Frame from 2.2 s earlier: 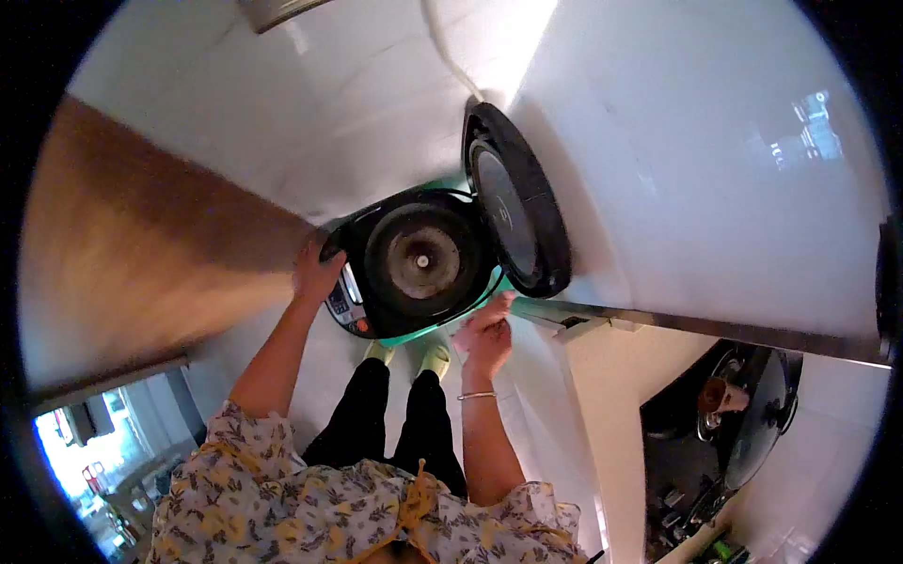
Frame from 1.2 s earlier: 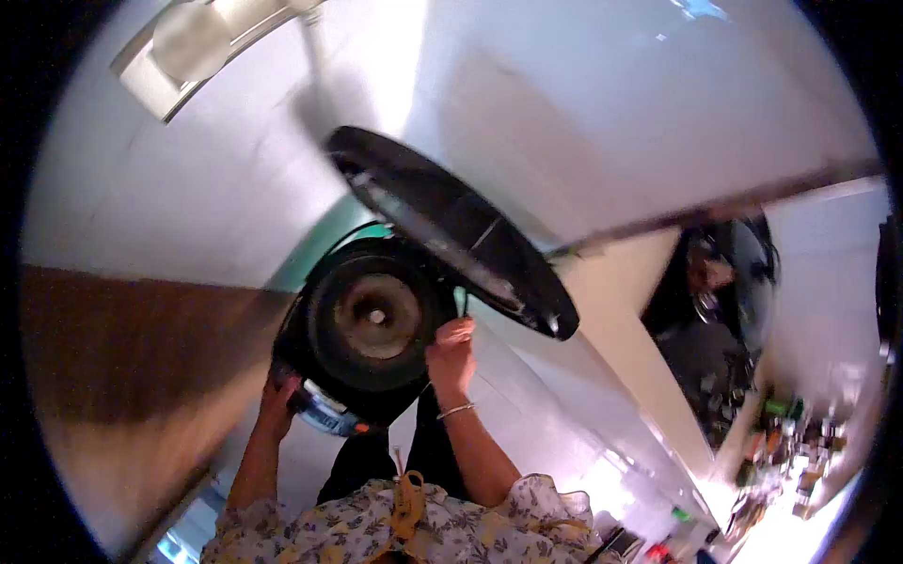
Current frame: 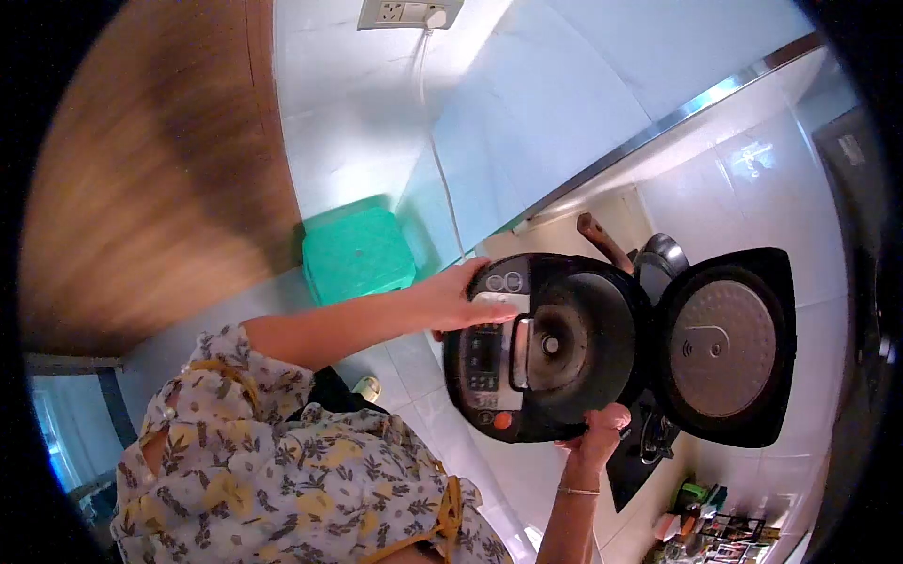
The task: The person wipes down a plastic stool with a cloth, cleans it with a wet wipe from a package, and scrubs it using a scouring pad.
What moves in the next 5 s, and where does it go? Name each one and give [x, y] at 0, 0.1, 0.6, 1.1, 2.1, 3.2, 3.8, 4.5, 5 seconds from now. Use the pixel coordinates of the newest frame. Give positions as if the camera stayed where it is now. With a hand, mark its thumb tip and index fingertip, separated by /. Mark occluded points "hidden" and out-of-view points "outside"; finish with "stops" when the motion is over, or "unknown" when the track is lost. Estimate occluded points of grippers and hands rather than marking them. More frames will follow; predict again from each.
black rice cooker: [576, 345] [582, 347] [570, 347] [575, 357] [581, 343] [586, 339] [582, 337] [584, 333] [587, 331]
beige cleaning cloth: [607, 419] [611, 422] [592, 430] [560, 450] [550, 435] [557, 436] [548, 438] [563, 436] [575, 434]
left hand: [512, 317]/[490, 272] [534, 313]/[509, 268] [531, 289]/[518, 256] [569, 271]/[553, 263] [551, 256]/[549, 234] [563, 329]/[559, 284] [545, 339]/[553, 302] [543, 383]/[565, 345] [554, 385]/[575, 355]
right hand: [590, 411]/[596, 410] [596, 413]/[601, 414] [575, 418]/[577, 424] [574, 433]/[561, 445] [572, 419]/[566, 428] [582, 427]/[574, 433] [570, 433]/[563, 438] [592, 434]/[585, 436] [594, 424]/[590, 432]

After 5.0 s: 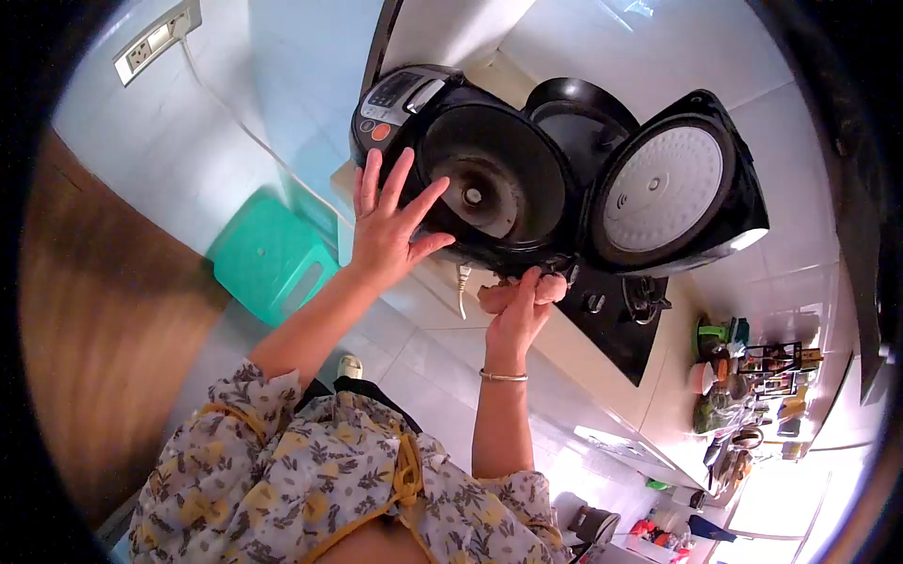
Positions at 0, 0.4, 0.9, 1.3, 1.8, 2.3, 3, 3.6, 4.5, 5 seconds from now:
beige cleaning cloth: [519, 292] [510, 306] [363, 298] [311, 238] [285, 221] [278, 216] [275, 207] [244, 239] [260, 208] [309, 237]
left hand: [450, 237]/[447, 183] [432, 237]/[433, 187] [343, 282]/[341, 246] [245, 279]/[227, 271] [245, 283]/[235, 290] [250, 276]/[235, 238] [249, 277]/[235, 237] [249, 282]/[217, 258] [241, 288]/[216, 257] [243, 290]/[217, 259]
right hand: [535, 270]/[537, 282] [541, 290]/[538, 296] [360, 309]/[385, 283] [298, 245]/[308, 238] [272, 233]/[283, 214] [278, 222]/[284, 213] [272, 209]/[275, 202] [235, 250]/[232, 248] [262, 220]/[258, 211] [303, 249]/[314, 233]

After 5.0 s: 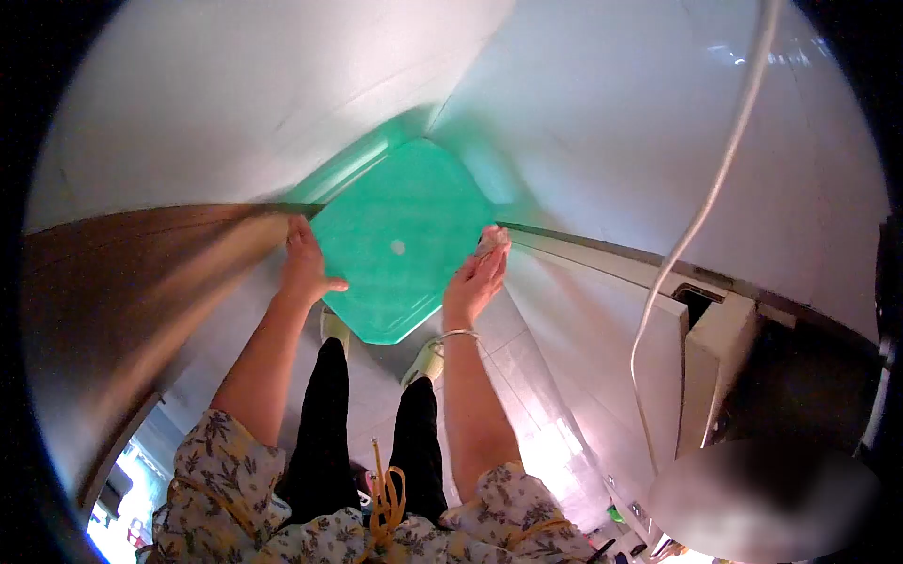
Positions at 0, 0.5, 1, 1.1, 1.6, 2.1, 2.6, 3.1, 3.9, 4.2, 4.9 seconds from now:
beige cleaning cloth: [492, 243] [414, 311] [384, 181] [359, 190] [365, 300] [446, 215] [409, 369] [506, 513] [643, 563] outside outside
green plastic stool: [399, 245] [400, 244] [401, 241] [404, 243] [401, 246] [401, 247] [665, 543] stops
left hand: [342, 285]/[299, 219] [342, 285]/[301, 218] [337, 284]/[303, 218] [327, 278]/[307, 217] [309, 273]/[303, 212] [313, 277]/[304, 216] [370, 310]/[364, 286] [515, 495]/[517, 470] [662, 556]/[662, 552] outside outside
right hand: [474, 258]/[506, 243] [389, 328]/[409, 309] [374, 204]/[378, 180] [353, 221]/[348, 195] [374, 332]/[361, 306] [436, 236]/[441, 212] [440, 367]/[421, 340] [555, 511]/[542, 484] outside/[640, 557] outside outside

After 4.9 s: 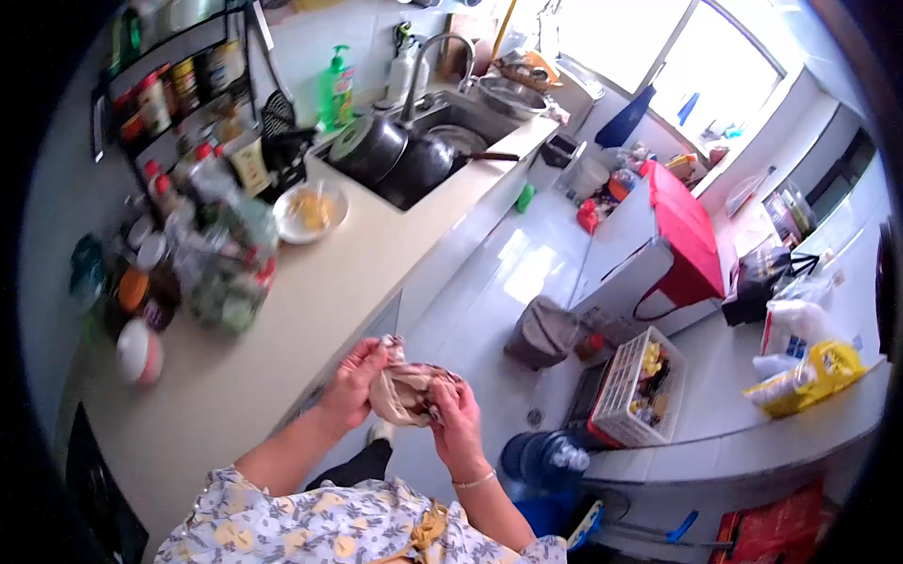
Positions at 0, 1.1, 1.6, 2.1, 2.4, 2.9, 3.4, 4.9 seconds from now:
beige cleaning cloth: [409, 388] [491, 107] [446, 158] [453, 137] [454, 138] [444, 145] [446, 141] [468, 114]
left hand: [381, 349]/[390, 348] [481, 97]/[469, 94] [455, 127]/[438, 134] [443, 134]/[448, 139] [440, 138]/[444, 139] [435, 139]/[440, 140] [435, 155]/[441, 155] [467, 110]/[466, 119]
right hand: [438, 385]/[436, 375] [505, 99]/[499, 95] [458, 159]/[454, 158] [452, 131]/[448, 135] [460, 122]/[458, 130] [442, 151]/[440, 156] [456, 119]/[453, 124] [464, 110]/[464, 114]

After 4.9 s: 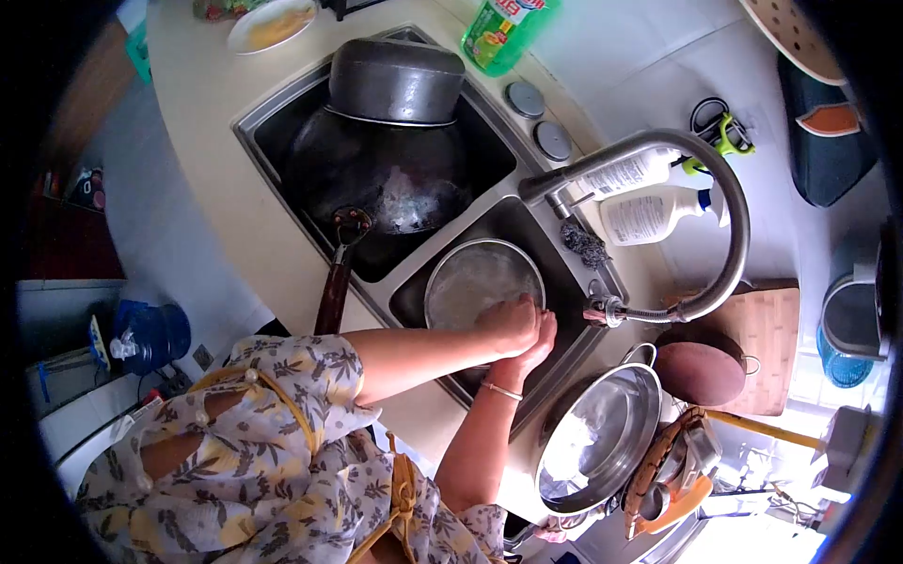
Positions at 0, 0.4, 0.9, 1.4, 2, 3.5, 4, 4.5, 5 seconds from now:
beige cleaning cloth: [533, 321] [528, 298] [506, 214] [143, 15] hidden hidden hidden hidden [132, 26]
left hand: [536, 316]/[521, 316] [514, 324]/[508, 330] [455, 191]/[457, 172] unknown
right hand: [551, 317]/[535, 314] [518, 304]/[505, 296] [508, 205]/[495, 186] unknown

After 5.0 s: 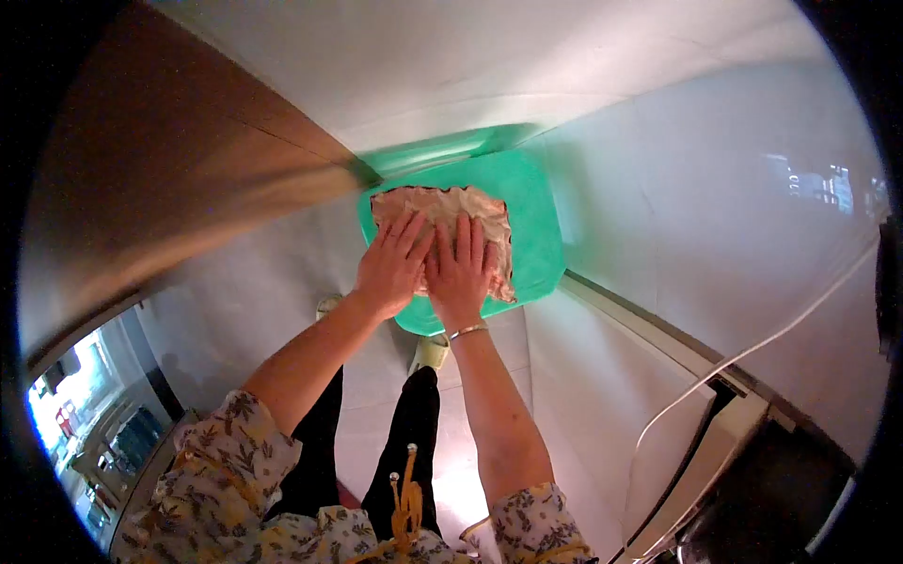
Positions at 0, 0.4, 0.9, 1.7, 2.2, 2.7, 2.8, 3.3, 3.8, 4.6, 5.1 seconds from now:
beige cleaning cloth: [443, 233] [442, 228] [441, 230] [524, 265] [467, 288] [430, 323] [457, 343] [471, 409] outside outside outside
green plastic stool: [466, 237] [466, 237] [455, 243] [454, 255] [454, 248] [465, 261] [463, 271] [391, 325] [366, 409] [346, 513] [313, 520]
left hand: [423, 263]/[431, 231] [397, 229]/[376, 181] [413, 287]/[356, 220] [409, 289]/[367, 244] [404, 290]/[376, 245] [380, 283]/[393, 290] [381, 300]/[401, 301] [341, 402]/[369, 408] outside/[323, 538] outside outside
right hand: [431, 253]/[445, 223] [440, 236]/[453, 207] [430, 241]/[440, 207] [507, 293]/[530, 273] [458, 299]/[480, 279] [406, 345]/[414, 316] [442, 361]/[453, 336] [469, 421]/[478, 396] outside outside outside

